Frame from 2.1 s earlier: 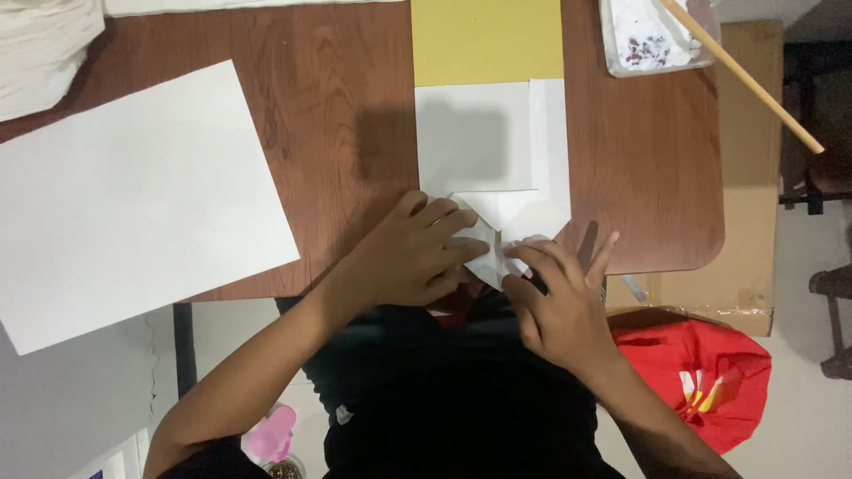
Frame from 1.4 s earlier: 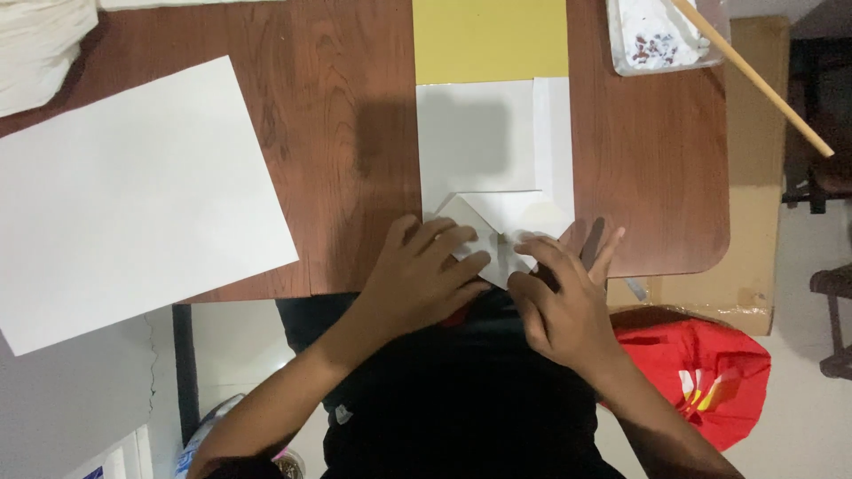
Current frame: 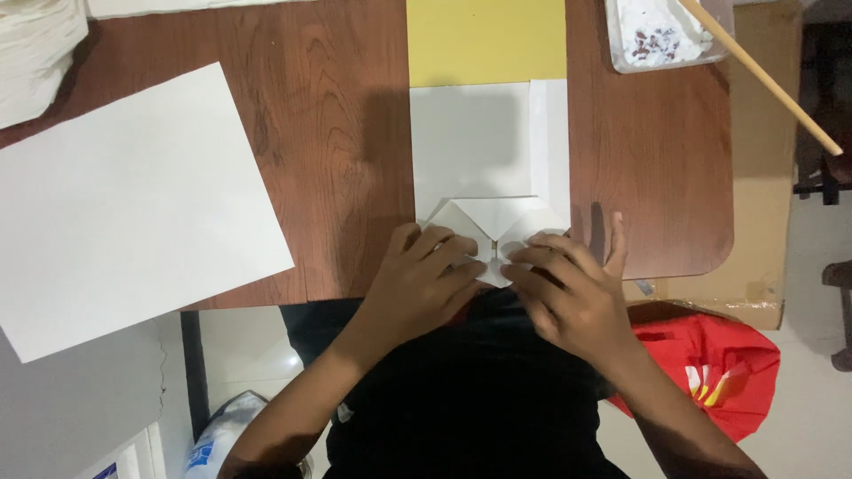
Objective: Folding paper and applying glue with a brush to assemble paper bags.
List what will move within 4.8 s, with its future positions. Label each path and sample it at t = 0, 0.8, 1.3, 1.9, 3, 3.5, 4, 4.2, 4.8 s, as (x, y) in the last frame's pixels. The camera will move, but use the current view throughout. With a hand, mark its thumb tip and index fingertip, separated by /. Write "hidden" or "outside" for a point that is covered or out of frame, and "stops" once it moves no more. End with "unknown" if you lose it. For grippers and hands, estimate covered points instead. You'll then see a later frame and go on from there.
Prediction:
left hand: (482, 280)/(479, 271) (485, 280)/(482, 266) (482, 280)/(480, 268) (482, 282)/(482, 265) (483, 288)/(491, 256) (479, 291)/(488, 256) (487, 298)/(489, 255) stops
right hand: (517, 281)/(503, 276) (504, 279)/(510, 273) (512, 291)/(507, 297) (495, 291)/(492, 303) (499, 297)/(494, 301) (508, 306)/(510, 296) (527, 295)/(511, 293) (517, 289)/(511, 292) (511, 276)/(504, 271)

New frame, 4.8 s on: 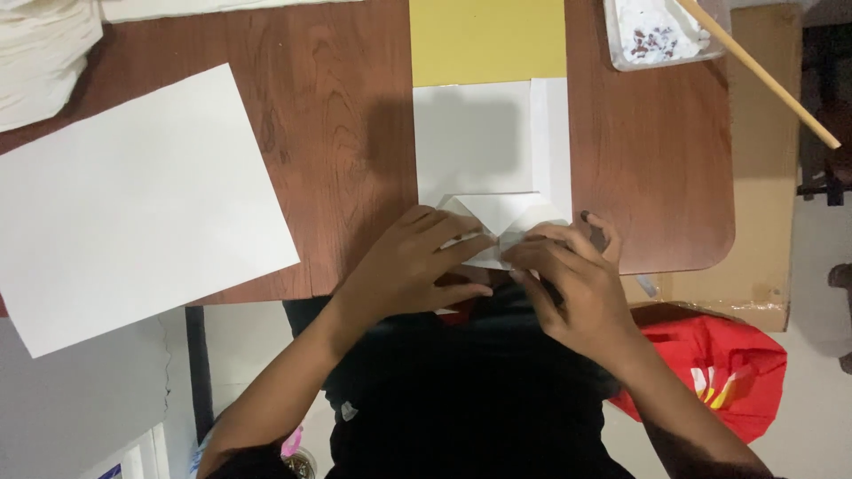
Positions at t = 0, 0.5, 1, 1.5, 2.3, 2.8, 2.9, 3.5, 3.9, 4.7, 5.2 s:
yellow cardboard template: (487, 48) (485, 45) (487, 44) (488, 42) (490, 62) (493, 56) (490, 53) (484, 35) (482, 51) (484, 69) (485, 64)
left hand: (492, 292)/(492, 244) (496, 262)/(492, 237) (493, 256)/(494, 242) (481, 262)/(494, 241) (504, 279)/(487, 243) (488, 254)/(480, 226) (485, 248)/(480, 225) (485, 229)/(485, 194) (489, 220)/(491, 179) (476, 248)/(502, 182) (477, 246)/(490, 210)
right hand: (513, 266)/(506, 261) (510, 247)/(506, 245) (507, 255)/(503, 249) (512, 262)/(510, 259) (511, 255)/(519, 260) (511, 245)/(521, 249) (510, 240)/(520, 245) (504, 227)/(524, 233) (503, 225)/(528, 195) (500, 237)/(527, 185) (508, 238)/(541, 207)

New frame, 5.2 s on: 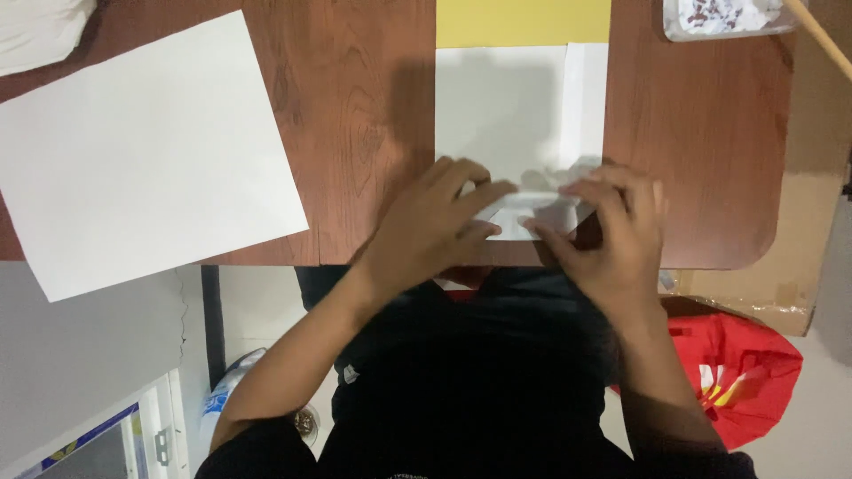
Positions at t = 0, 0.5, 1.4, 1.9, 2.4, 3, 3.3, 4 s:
yellow cardboard template: (522, 24) (525, 23) (423, 112) (123, 303) (109, 338) outside (355, 155) outside
folded white paper bag: (519, 140) (522, 150) (499, 266) (371, 336) (367, 354) (605, 226) (664, 182) (498, 182)
left hand: (494, 225)/(511, 188) (491, 275)/(494, 249) (341, 302)/(357, 260) (162, 429)/(165, 353) (145, 468)/(130, 393) outside (263, 174)/(212, 133) (461, 292)/(460, 292)
right hand: (527, 219)/(567, 189) (547, 259)/(553, 252) (550, 334)/(545, 297) (474, 382)/(485, 392) (475, 390)/(491, 394) (655, 312)/(656, 270) (641, 290)/(682, 244) (506, 291)/(510, 261)

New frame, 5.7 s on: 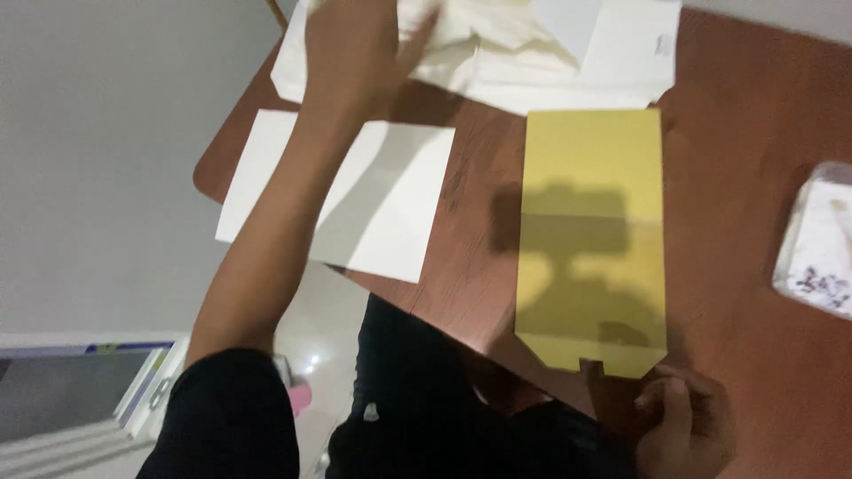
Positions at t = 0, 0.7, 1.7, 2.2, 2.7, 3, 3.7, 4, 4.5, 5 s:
yellow cardboard template: (591, 237) (590, 237) (572, 242) (671, 244) (693, 251) (628, 274) (607, 254) (610, 258) (609, 253) (614, 244)
white paper sheet: (366, 197) (332, 217) (267, 169) (419, 250) (528, 294) (531, 291) (514, 273) (521, 279) (520, 273) (517, 271)
right hand: (677, 382)/(663, 375) (638, 368)/(632, 365) (601, 367)/(593, 352) (804, 399)/(795, 388) (806, 414)/(790, 395) (630, 391)/(618, 385) (574, 377)/(606, 346) (585, 396)/(600, 368) (590, 390)/(610, 359) (581, 380)/(617, 355)

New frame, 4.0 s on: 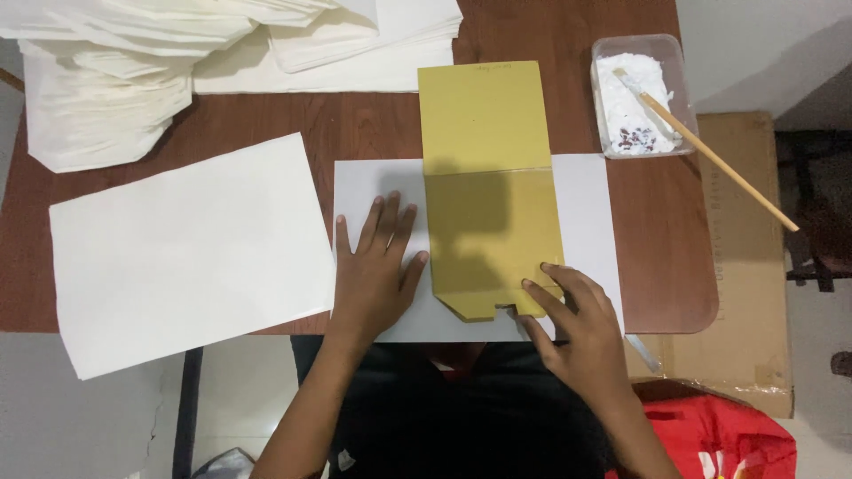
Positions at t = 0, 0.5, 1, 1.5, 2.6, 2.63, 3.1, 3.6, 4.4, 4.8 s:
right hand: (525, 315)/(525, 285) (527, 308)/(529, 273) (516, 303)/(532, 266) (521, 299)/(531, 266) (527, 300)/(530, 271) (528, 300)/(530, 271) (530, 301)/(530, 272) (533, 299)/(531, 269) (539, 296)/(535, 282) (533, 299)/(531, 283)

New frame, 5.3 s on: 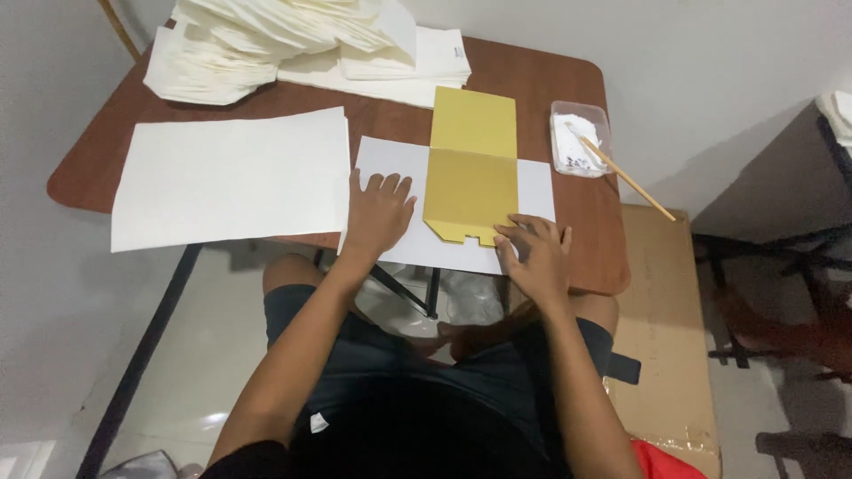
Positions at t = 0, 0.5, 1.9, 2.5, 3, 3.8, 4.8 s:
yellow cardboard template: (473, 164) (474, 161) (497, 131) (493, 127) (492, 129) (486, 141) (490, 143)
white paper sheet: (418, 210) (409, 205) (476, 189) (477, 195) (478, 195) (477, 216) (480, 219)
left hand: (414, 199)/(409, 184) (368, 259)/(376, 286) (485, 242)/(484, 235) (459, 227)/(466, 195) (462, 238)/(469, 200) (460, 246)/(472, 212) (462, 259)/(474, 214)
right hand: (497, 237)/(496, 232) (506, 238)/(498, 232) (505, 245)/(505, 214) (506, 239)/(511, 210) (504, 238)/(507, 215) (501, 262)/(505, 237) (525, 239)/(523, 212)

